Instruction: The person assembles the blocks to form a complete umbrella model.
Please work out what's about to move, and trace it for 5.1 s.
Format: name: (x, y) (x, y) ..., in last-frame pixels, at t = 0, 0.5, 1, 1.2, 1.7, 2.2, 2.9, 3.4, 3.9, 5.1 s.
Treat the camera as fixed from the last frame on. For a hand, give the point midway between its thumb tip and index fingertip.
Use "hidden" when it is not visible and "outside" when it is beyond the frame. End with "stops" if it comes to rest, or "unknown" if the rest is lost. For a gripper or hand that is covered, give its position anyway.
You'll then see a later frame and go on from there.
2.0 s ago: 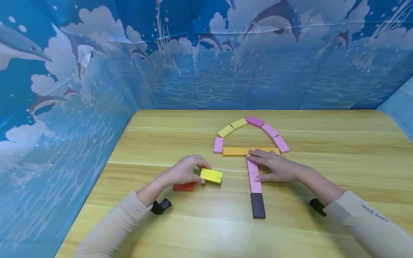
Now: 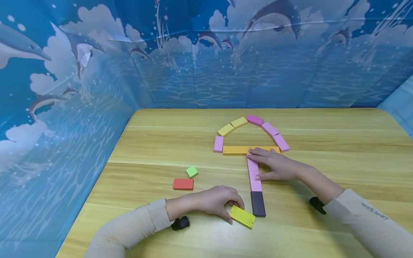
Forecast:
red rectangular block: (183, 184) (183, 184) (183, 184) (183, 184) (183, 184) (183, 184) (183, 184) (183, 184) (184, 185) (198, 186)
left hand: (243, 217) (246, 217) (247, 217) (246, 216) (224, 197) (199, 186) (187, 184) (187, 186) (187, 186) (201, 185)

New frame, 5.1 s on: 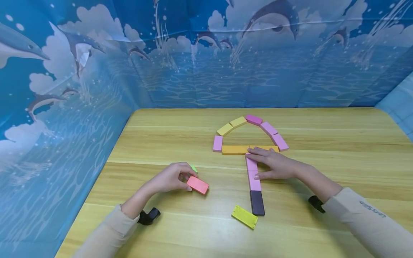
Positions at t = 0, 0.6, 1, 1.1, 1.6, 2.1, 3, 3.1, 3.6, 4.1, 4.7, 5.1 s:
red rectangular block: (197, 185) (211, 191) (220, 196) (221, 197) (224, 198) stops
left hand: (201, 185) (215, 190) (224, 195) (225, 195) (228, 196) (229, 196) (229, 195) (229, 195) (229, 195) (226, 189) (215, 180) (205, 174)

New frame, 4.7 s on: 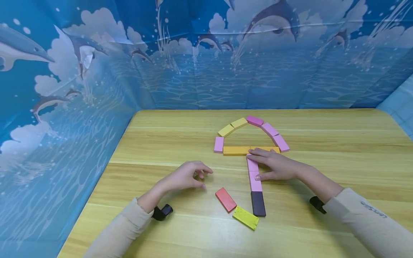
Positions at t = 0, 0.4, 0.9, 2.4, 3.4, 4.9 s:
small green square block: (192, 171) (192, 171) (192, 172) (197, 171) (211, 177) (215, 181)
left hand: (216, 180) (206, 175) (199, 172) (204, 174) (218, 180) (222, 184)

